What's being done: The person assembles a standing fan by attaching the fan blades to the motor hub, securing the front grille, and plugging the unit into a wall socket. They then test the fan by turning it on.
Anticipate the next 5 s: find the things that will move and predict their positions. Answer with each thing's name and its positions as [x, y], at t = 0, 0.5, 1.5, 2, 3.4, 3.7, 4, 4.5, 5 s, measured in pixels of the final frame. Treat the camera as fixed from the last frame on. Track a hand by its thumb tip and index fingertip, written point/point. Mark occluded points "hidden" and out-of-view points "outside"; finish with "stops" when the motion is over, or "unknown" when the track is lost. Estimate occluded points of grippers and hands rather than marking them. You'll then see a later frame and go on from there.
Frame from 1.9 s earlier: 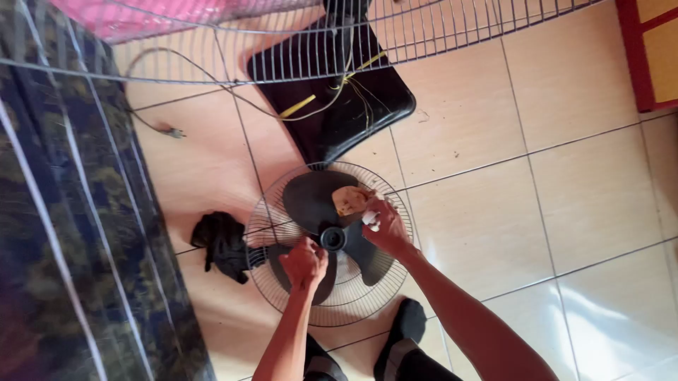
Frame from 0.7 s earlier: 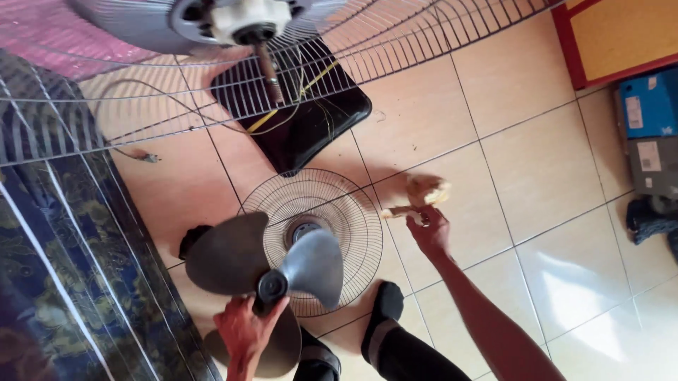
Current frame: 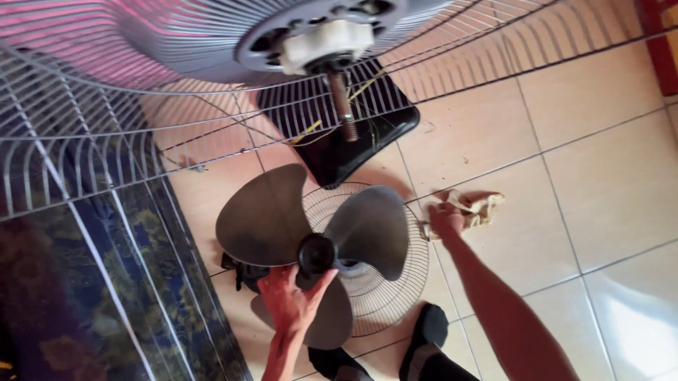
dark three-blade fan propeller: [317, 254] [370, 265] outside hidden [443, 253] [425, 242] [411, 243] [412, 225] [392, 207]
left hand: [334, 271]/[306, 255] [389, 293]/[347, 271] unknown
right hand: [428, 204]/[434, 206] [461, 291]/[457, 257] outside/[568, 377] outside [500, 293]/[456, 235] [477, 290]/[440, 236] [464, 291]/[427, 234] [452, 267]/[423, 221] [420, 242]/[403, 182]

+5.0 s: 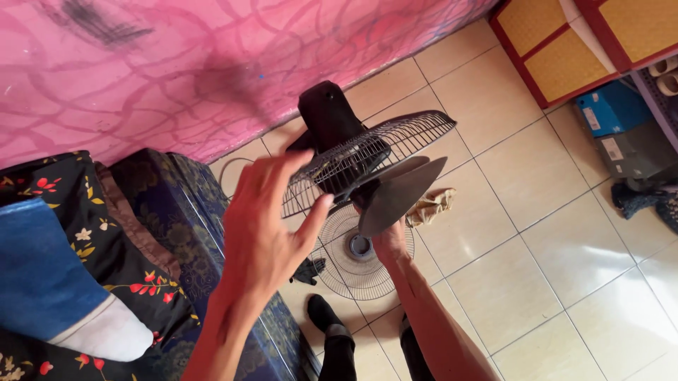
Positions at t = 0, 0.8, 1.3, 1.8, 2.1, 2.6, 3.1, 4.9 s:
dark three-blade fan propeller: [373, 194] [377, 187] [377, 183] [371, 172] [369, 166] [364, 152] [364, 148] [369, 163]
white blade locking cap: hidden hidden hidden [403, 182] [403, 182] [403, 182] [403, 182] [414, 196]
black standing fan with rear grille: [350, 148] [351, 149] [351, 147] [350, 145] [346, 143] [342, 134] [340, 132] [332, 140]
left hand: [327, 197]/[309, 157] [342, 204]/[339, 144] [329, 188]/[336, 138] [327, 189]/[335, 138] [320, 181]/[327, 137] [320, 172]/[320, 131] [320, 165]/[320, 129] [341, 194]/[334, 161]
right hand: [381, 200]/[376, 186] [386, 194]/[372, 193] [387, 189]/[374, 187] [381, 179]/[364, 176] [373, 170]/[356, 169] [368, 156]/[350, 158] [368, 155]/[348, 157] [416, 201]/[419, 195]

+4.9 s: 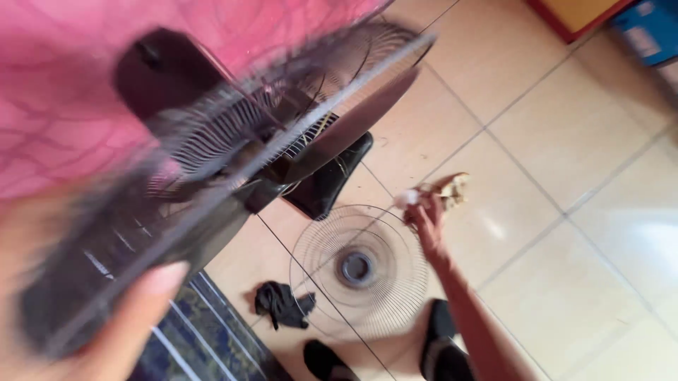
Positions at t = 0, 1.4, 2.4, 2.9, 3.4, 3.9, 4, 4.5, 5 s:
white blade locking cap: [410, 198] [283, 201] [282, 195] [276, 197] [277, 193] [278, 195] [279, 194] [272, 191] [270, 196]
black standing fan with rear grille: [228, 143] [140, 130] [134, 128] [135, 133] [133, 129] [135, 130] [137, 129] [123, 125] [125, 133]
left hand: [170, 271]/[126, 197] [123, 242]/[60, 166] [129, 231]/[64, 171] [139, 226]/[68, 168] [137, 222]/[72, 169] [132, 220]/[70, 169] [136, 222]/[71, 171] [130, 221]/[64, 170] [131, 223]/[65, 173]
right hand: [414, 204]/[417, 194] [271, 222]/[286, 183] [272, 212]/[298, 191] [284, 233]/[295, 196] [279, 248]/[300, 189] [287, 257]/[307, 188] [288, 248]/[320, 176] [292, 250]/[317, 175] [295, 244]/[321, 175]

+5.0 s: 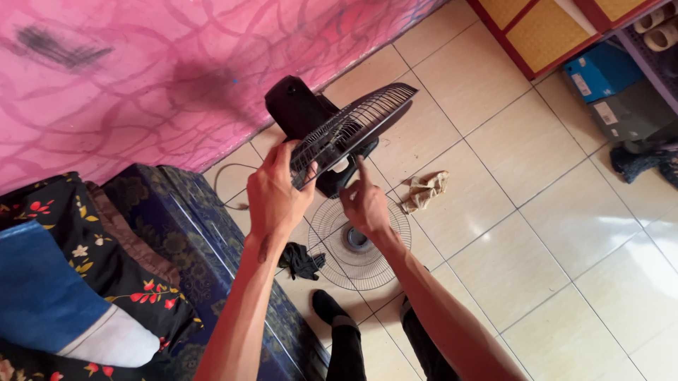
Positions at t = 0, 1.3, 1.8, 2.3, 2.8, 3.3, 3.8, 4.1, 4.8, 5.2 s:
left hand: [315, 164]/[301, 145] [315, 162]/[301, 144] [313, 165]/[299, 146] [313, 163]/[298, 142] [315, 165]/[298, 144] [315, 165]/[299, 144] [317, 162]/[304, 146] [307, 156]/[301, 139] [391, 199]/[374, 164] [352, 156]/[327, 149]
right hand: [345, 192]/[361, 158] [331, 207]/[335, 204] [337, 192]/[341, 191] [344, 161]/[338, 168] [347, 159]/[341, 167] [363, 157]/[334, 179] [354, 154]/[327, 166] [348, 158]/[339, 166] [352, 173]/[336, 185] [339, 167]/[328, 165]

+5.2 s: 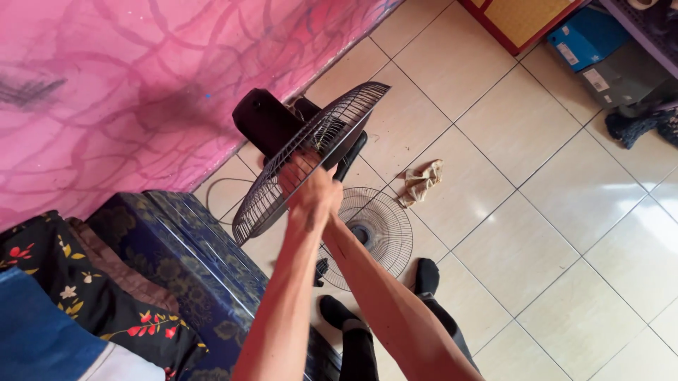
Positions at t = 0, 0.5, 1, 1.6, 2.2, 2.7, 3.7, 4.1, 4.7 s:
right hand: [326, 171]/[315, 170] [326, 169]/[320, 175] [327, 171]/[321, 178] [335, 168]/[326, 175] [334, 161]/[317, 173] [342, 160]/[335, 179] [340, 157]/[334, 179] [330, 169]/[335, 164] [339, 163]/[340, 174]

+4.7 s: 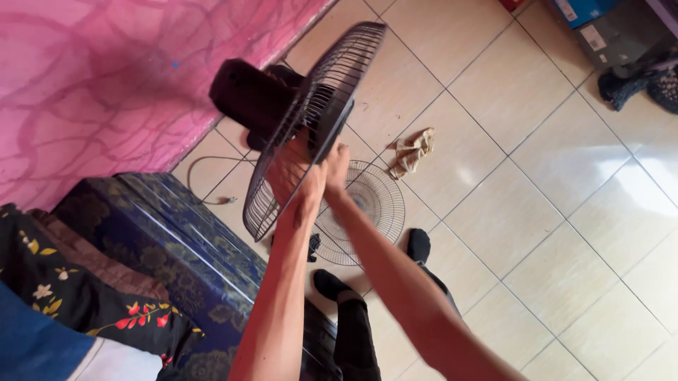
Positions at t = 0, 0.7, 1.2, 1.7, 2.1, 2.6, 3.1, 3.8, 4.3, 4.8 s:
dark three-blade fan propeller: [320, 135] [305, 146] stops
round wire front grille: [355, 211] [355, 211] [348, 214] [350, 214] [376, 191] [425, 177] [341, 150] [336, 162] [374, 161] [360, 177]
black standing fan with rear grille: [291, 112] [283, 126] stops
left hand: [319, 137]/[297, 143] [366, 272]/[355, 266] [380, 260]/[375, 241] [356, 226]/[349, 218] [369, 209]/[363, 208] [384, 190]/[384, 189] [352, 142]/[354, 144] [286, 148]/[300, 163] [353, 159]/[361, 153] [293, 216]/[313, 224]
right hand: [330, 138]/[331, 149] [430, 224]/[434, 233] [383, 136]/[382, 134] [362, 111]/[366, 111] [423, 171]/[429, 177] [460, 187]/[442, 191] [382, 158]/[365, 169] [386, 158]/[346, 168] [403, 193]/[361, 193] [372, 217]/[351, 212]

